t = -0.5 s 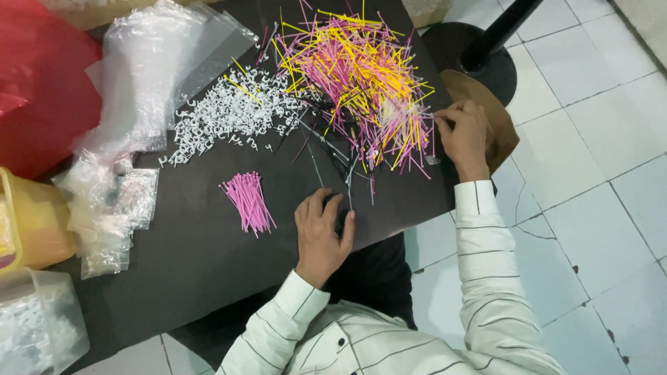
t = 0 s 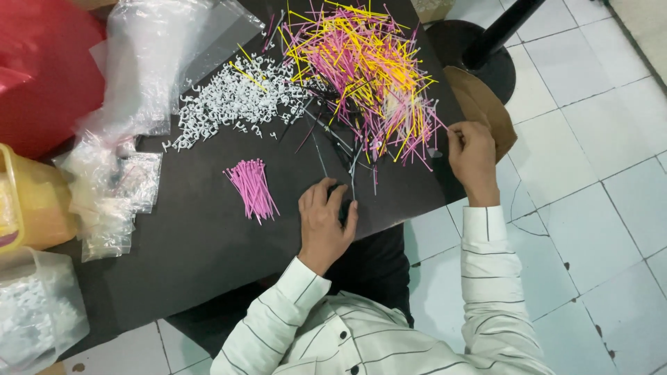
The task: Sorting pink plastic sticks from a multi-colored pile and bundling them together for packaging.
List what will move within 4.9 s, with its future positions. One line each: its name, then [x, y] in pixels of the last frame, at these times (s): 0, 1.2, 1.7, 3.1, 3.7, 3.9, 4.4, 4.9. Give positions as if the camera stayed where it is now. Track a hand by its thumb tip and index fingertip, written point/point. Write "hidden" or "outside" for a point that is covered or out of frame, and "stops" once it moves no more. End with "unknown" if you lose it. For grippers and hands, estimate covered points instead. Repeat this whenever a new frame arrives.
left hand: [354, 202]/[346, 189] [233, 205]/[216, 182] [269, 217]/[218, 181] [339, 185]/[337, 163] [335, 185]/[334, 172] stops
right hand: [448, 133]/[447, 133] [262, 200]/[258, 188] [263, 190]/[251, 174] [420, 144]/[421, 139] [433, 149]/[435, 141] [432, 165]/[442, 156] [441, 154]/[439, 154] [420, 156]/[429, 144]

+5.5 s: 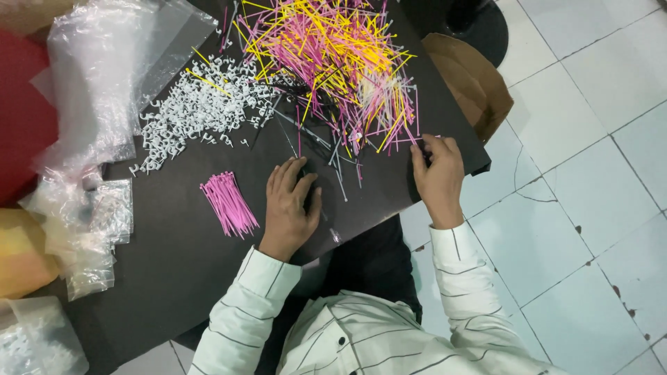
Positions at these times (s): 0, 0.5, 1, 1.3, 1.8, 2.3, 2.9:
small bunch of pink sticks: [410, 133] [414, 139] [429, 139] [365, 171] [295, 207] [247, 216] [230, 208]
single pink stick: [403, 141] [408, 141] [416, 149] [400, 149] [404, 162] stops
left hand: [319, 191]/[316, 176] [317, 191]/[314, 176] [316, 191]/[315, 178] [346, 198]/[349, 172] [290, 214]/[288, 216] [240, 236]/[260, 241] [235, 235]/[243, 237]
right hand: [413, 147]/[421, 140] [423, 151]/[426, 152] [443, 154]/[442, 158] [381, 181]/[384, 179] [293, 200]/[295, 208] [264, 203]/[239, 181] [229, 210]/[232, 216]

